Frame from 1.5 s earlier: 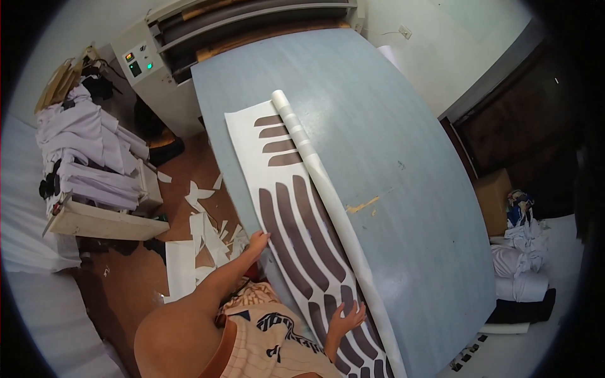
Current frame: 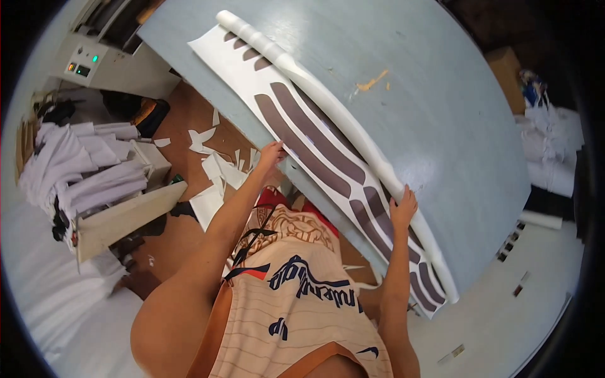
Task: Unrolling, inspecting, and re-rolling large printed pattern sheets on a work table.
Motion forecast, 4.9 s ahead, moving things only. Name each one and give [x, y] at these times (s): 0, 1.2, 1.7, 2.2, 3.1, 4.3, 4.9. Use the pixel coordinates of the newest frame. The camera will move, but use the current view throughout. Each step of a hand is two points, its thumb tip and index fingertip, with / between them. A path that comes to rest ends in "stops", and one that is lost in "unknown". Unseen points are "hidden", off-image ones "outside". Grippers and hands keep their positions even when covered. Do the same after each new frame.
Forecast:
white printed pattern paper roll: [350, 146] [373, 173] [363, 179] [360, 195] [360, 191] [347, 162] [354, 181]
left hand: [282, 140]/[285, 144] [344, 119]/[342, 113] [316, 145]/[340, 134] [311, 159]/[332, 144] [323, 157]/[340, 144] [295, 144]/[300, 128] [336, 173]/[355, 165]
right hand: [394, 198]/[408, 185] [387, 210]/[406, 195] [379, 224]/[398, 210] [371, 225]/[385, 212] [366, 222]/[383, 214] [368, 192]/[375, 192] [355, 211]/[372, 202]

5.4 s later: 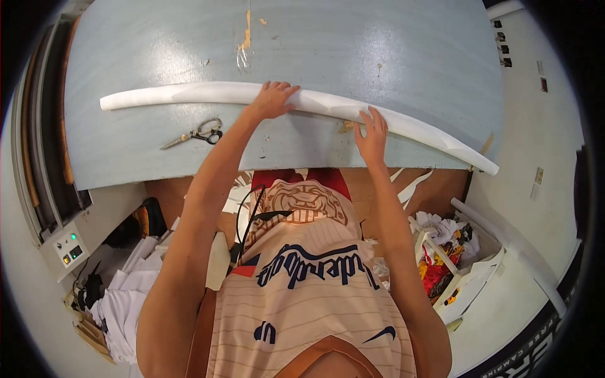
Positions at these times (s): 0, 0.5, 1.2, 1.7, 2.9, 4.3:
white printed pattern paper roll: [312, 101] [326, 102] [322, 86] [315, 92] [309, 83] [314, 83]
small piece of clear tape: hidden hidden hidden [333, 164] [308, 163] [313, 149]
left hand: [292, 106]/[298, 87] [287, 103]/[292, 83] [292, 80]/[290, 67] [294, 76]/[292, 68] [296, 83]/[295, 68] [304, 145]/[305, 144]
right hand: [354, 127]/[358, 110] [338, 179]/[339, 163] [342, 160]/[344, 158] [335, 168]/[337, 168] [308, 171]/[310, 170] [314, 157]/[317, 151]

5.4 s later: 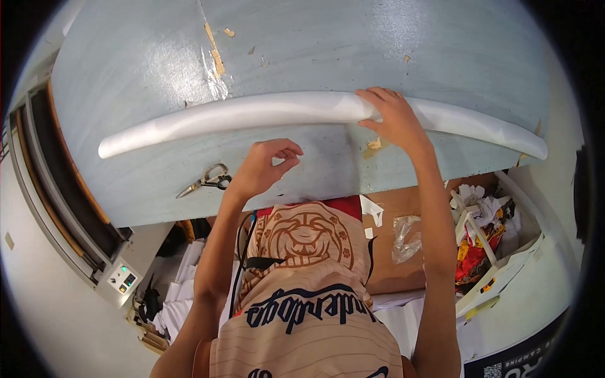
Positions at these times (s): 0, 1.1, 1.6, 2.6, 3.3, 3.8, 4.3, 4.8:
white printed pattern paper roll: [326, 107] [302, 46] [297, 34] [309, 56] [315, 50] [333, 64] [340, 64] [340, 65]
small piece of clear tape: [301, 158] [294, 112] [294, 128] hidden [319, 33] [325, 76] [336, 77] [333, 74]
left hand: [296, 162]/[297, 153] [286, 95]/[290, 106] [286, 104]/[286, 119] [264, 56]/[275, 62] [321, 22]/[325, 13] [325, 72]/[328, 49] [333, 81]/[335, 54] [331, 75]/[331, 47]
right hand: [366, 121]/[362, 93] [360, 57]/[356, 27] [350, 28]/outside [351, 64]/[357, 55] [341, 59]/[341, 43] [349, 97]/[345, 81] [344, 93]/[344, 75] [339, 87]/[345, 68]

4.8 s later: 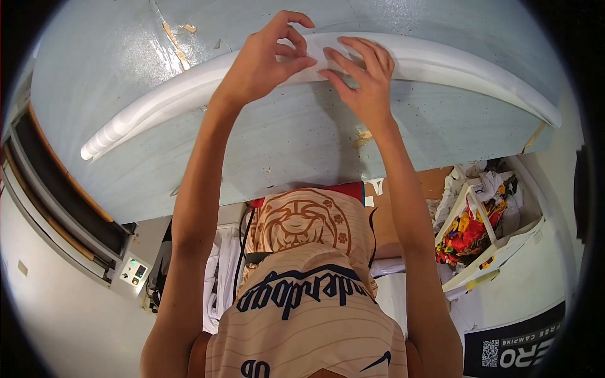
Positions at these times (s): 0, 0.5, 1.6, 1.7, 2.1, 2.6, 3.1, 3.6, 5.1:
white printed pattern paper roll: [320, 57] [320, 55] [319, 57] [320, 56] [309, 51] [309, 70] [430, 134] outside [447, 328]
small piece of clear tape: [315, 62] [318, 61] [317, 63] [318, 62] [316, 55] [320, 72] [417, 126] hidden [447, 324]
left hand: [312, 64]/[311, 32] [316, 67]/[321, 39] [309, 58]/[307, 42] [313, 65]/[312, 45] [292, 57]/[281, 35] [278, 87]/[276, 61] [324, 149]/[335, 94] [377, 373]/[427, 358] [443, 315]/[449, 306]
right hand: [325, 73]/[329, 53] [327, 59]/[332, 53] [323, 68]/[336, 53] [322, 70]/[335, 50] [347, 64]/[341, 27] [358, 83]/[349, 57] [460, 174]/[470, 129] outside/[496, 368] [447, 339]/[454, 335]

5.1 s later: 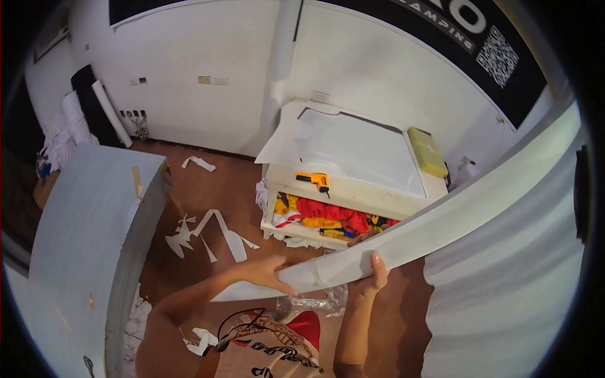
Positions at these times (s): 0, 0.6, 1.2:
white printed pattern paper roll: [350, 265] [267, 91] [254, 66]
left hand: [288, 293]/[283, 274] [197, 294]/[200, 292] [164, 200]/[166, 202]
right hand: [372, 256]/[379, 226] [256, 75]/[274, 69] [241, 61]/[252, 59]

